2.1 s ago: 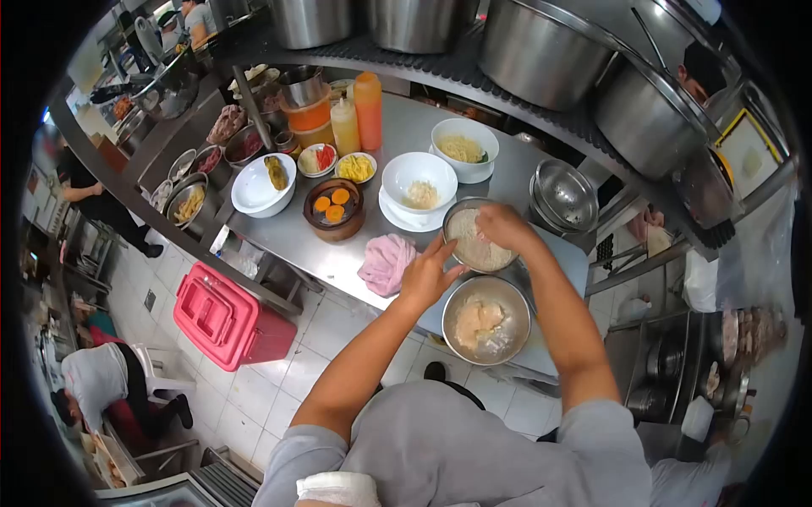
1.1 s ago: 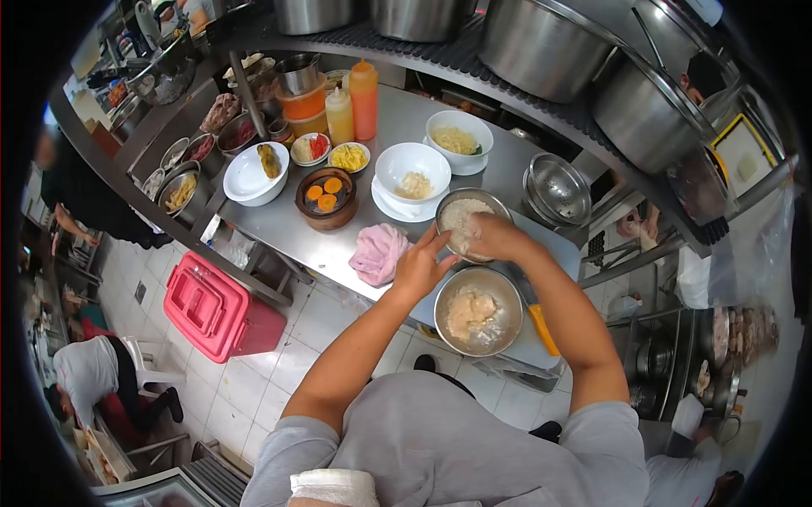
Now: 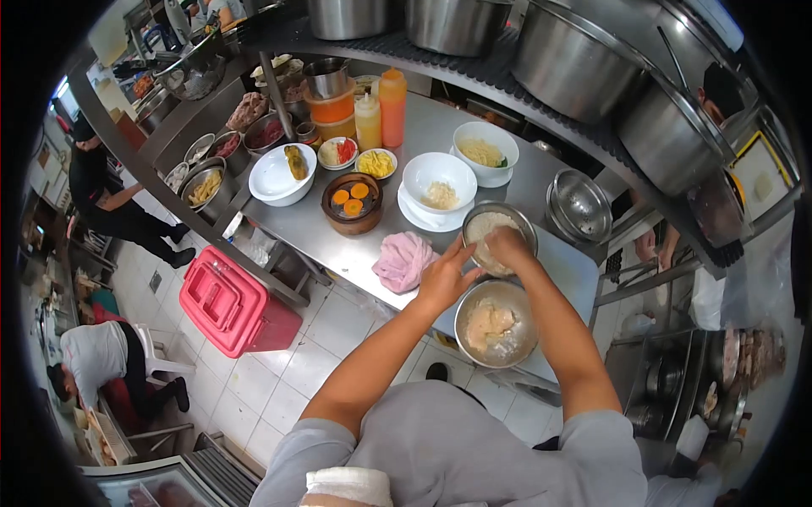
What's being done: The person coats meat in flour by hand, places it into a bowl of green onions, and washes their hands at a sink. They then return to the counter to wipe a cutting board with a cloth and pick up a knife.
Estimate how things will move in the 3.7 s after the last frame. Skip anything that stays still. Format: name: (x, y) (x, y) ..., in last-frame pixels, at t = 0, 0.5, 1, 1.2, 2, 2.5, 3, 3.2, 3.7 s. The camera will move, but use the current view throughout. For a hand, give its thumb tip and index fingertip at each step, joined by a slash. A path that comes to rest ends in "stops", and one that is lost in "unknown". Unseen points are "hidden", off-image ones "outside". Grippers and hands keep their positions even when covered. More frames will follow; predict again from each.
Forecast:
slice of meat: (495, 247) (505, 233) hidden hidden hidden hidden hidden hidden hidden
left hand: (481, 273)/(473, 246) (477, 274)/(473, 243) (450, 317)/(448, 291) (444, 327)/(443, 303) (373, 383)/(366, 365) (226, 452)/(220, 445) (137, 372)/(137, 366) (189, 438)/(190, 441) (154, 386)/(159, 390)
right hand: (488, 237)/(494, 239) (504, 220)/(507, 231) (520, 280)/(521, 277) (502, 318)/(501, 313) (438, 348)/(430, 342) (346, 346)/(349, 350) (293, 344)/(297, 347) (202, 308)/(206, 311) (192, 289)/(196, 292)

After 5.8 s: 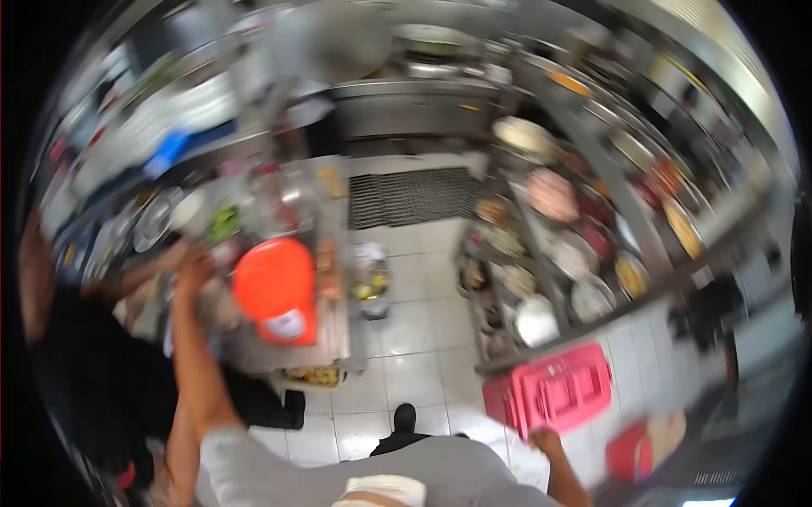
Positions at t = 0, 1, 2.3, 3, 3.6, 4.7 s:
small steel bowl: hidden (661, 428) (459, 345) (462, 351) (454, 360) (443, 360)
bunch of green onions: hidden hidden (153, 70) (153, 70) (151, 73) (121, 76)
left hand: (211, 264)/(211, 262) (640, 444)/(640, 440) (126, 95)/(137, 83) (148, 92)/(150, 71) (141, 84)/(138, 77) (114, 74)/(119, 72)
right hand: (531, 433)/(531, 435) (632, 459)/(624, 457) (486, 350)/(489, 341) (486, 358)/(488, 349) (478, 364)/(480, 356) (466, 365)/(469, 360)

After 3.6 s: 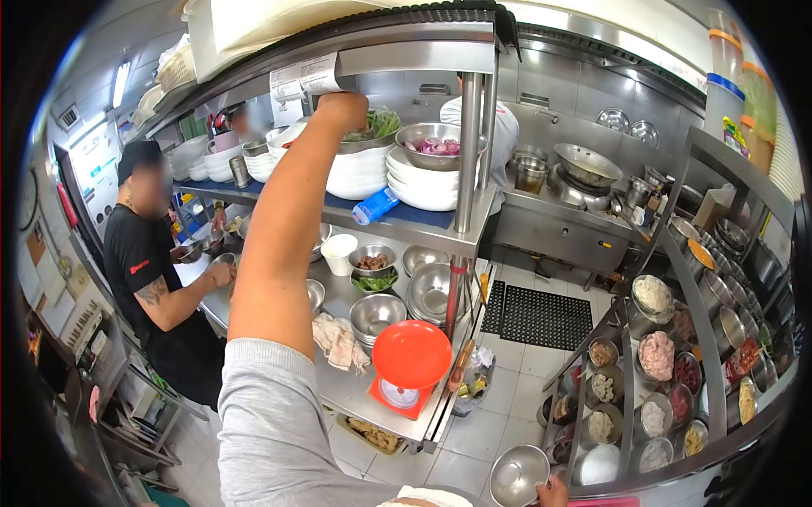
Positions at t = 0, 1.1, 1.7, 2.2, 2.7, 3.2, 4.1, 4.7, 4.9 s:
small steel bowl: (519, 475) (512, 472) (518, 472) (510, 451) (517, 449) (528, 459) (531, 472) (531, 476) (533, 480)
bunch of green onions: (377, 124) (345, 108) (322, 115) (510, 399) (522, 454) (532, 463) (533, 476) (530, 481) (534, 485)
left hand: (361, 127)/(357, 117) (334, 98)/(338, 99) (317, 102)/(321, 102) (498, 411)/(504, 407) (487, 344)/(490, 333) (338, 103)/(346, 100) (339, 101)/(348, 96) (355, 101)/(355, 109) (346, 104)/(350, 101)
right hand: (538, 485)/(541, 480) (530, 482)/(532, 480) (537, 484)/(537, 480) (537, 459)/(542, 453) (545, 457)/(548, 455) (553, 468)/(558, 466) (553, 484)/(557, 481) (550, 488)/(551, 482) (552, 490)/(555, 483)

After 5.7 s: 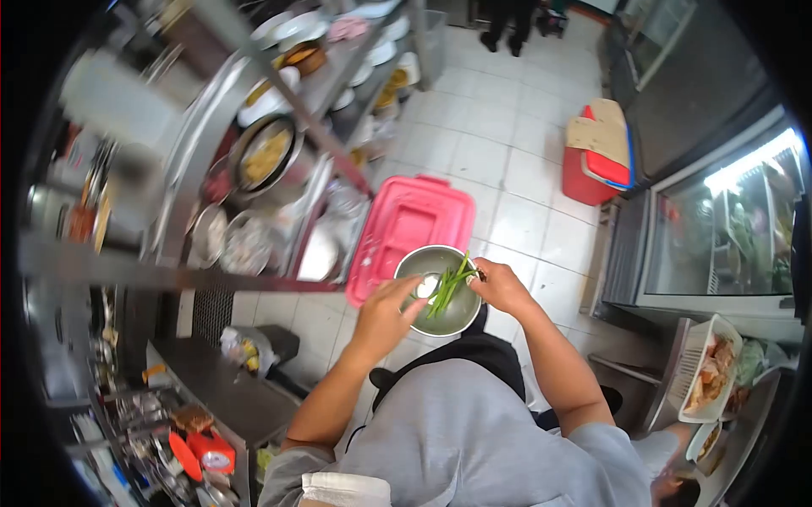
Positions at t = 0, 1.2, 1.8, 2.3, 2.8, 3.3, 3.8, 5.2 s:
small steel bowl: (438, 290) (474, 25) outside outside outside outside outside outside
bunch of green onions: (449, 288) (478, 26) outside outside outside outside outside outside
green onion stalk: (445, 293) (478, 29) outside outside outside outside outside outside
slice of meat: hidden hidden hidden hidden (332, 3) (333, 4) hidden outside
left hand: (414, 299)/(413, 278) (460, 33)/(454, 38) (373, 10)/(363, 18) (336, 3)/(326, 10) outside/(306, 0) outside outside outside
right hand: (473, 282)/(473, 276) (543, 41)/(540, 51) outside outside outside outside outside outside

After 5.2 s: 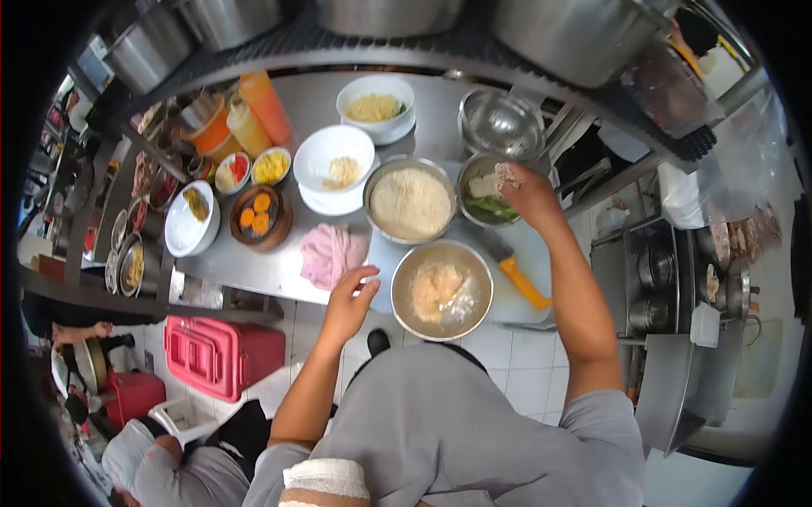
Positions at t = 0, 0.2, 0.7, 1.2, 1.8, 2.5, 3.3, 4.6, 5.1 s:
slice of meat: (444, 281) (444, 281) (438, 285) (445, 264) (392, 198) (409, 204) (401, 213) (404, 211) (408, 192)
left hand: (377, 284)/(377, 272) (391, 292)/(392, 278) (396, 296)/(395, 282) (396, 294)/(399, 284) (373, 271)/(378, 261) (373, 216)/(368, 201) stops
right hand: (499, 189)/(501, 173) (461, 265)/(455, 250) (449, 291)/(453, 275) (456, 275)/(449, 246) (400, 198)/(396, 185) (423, 212)/(420, 194) (398, 206)/(403, 205) (412, 226)/(406, 207) (404, 179)/(404, 169)

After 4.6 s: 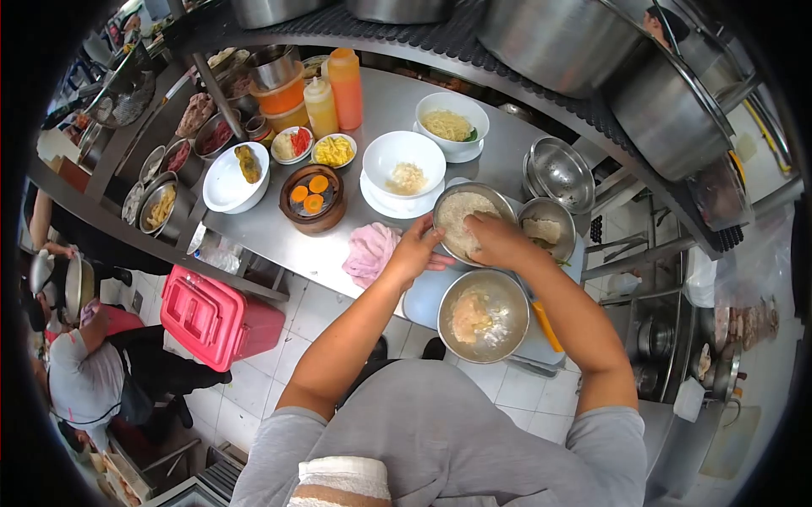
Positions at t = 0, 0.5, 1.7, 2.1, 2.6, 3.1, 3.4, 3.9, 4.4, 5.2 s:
slice of meat: (468, 233) (478, 217) (482, 221) (478, 224) (510, 218) (545, 233) stops
slice of meat: (469, 313) (469, 313) (469, 313) (469, 313) (469, 313) (469, 313) (469, 313) (464, 321) (482, 319) (466, 221)
right hand: (473, 250)/(472, 230) (481, 204)/(480, 195) (491, 208)/(493, 212) (486, 220)/(487, 210) (542, 209)/(541, 201) (558, 218)/(565, 212) (483, 308)/(489, 300) (462, 333)/(470, 315) (497, 324)/(501, 306) (477, 208)/(477, 197)

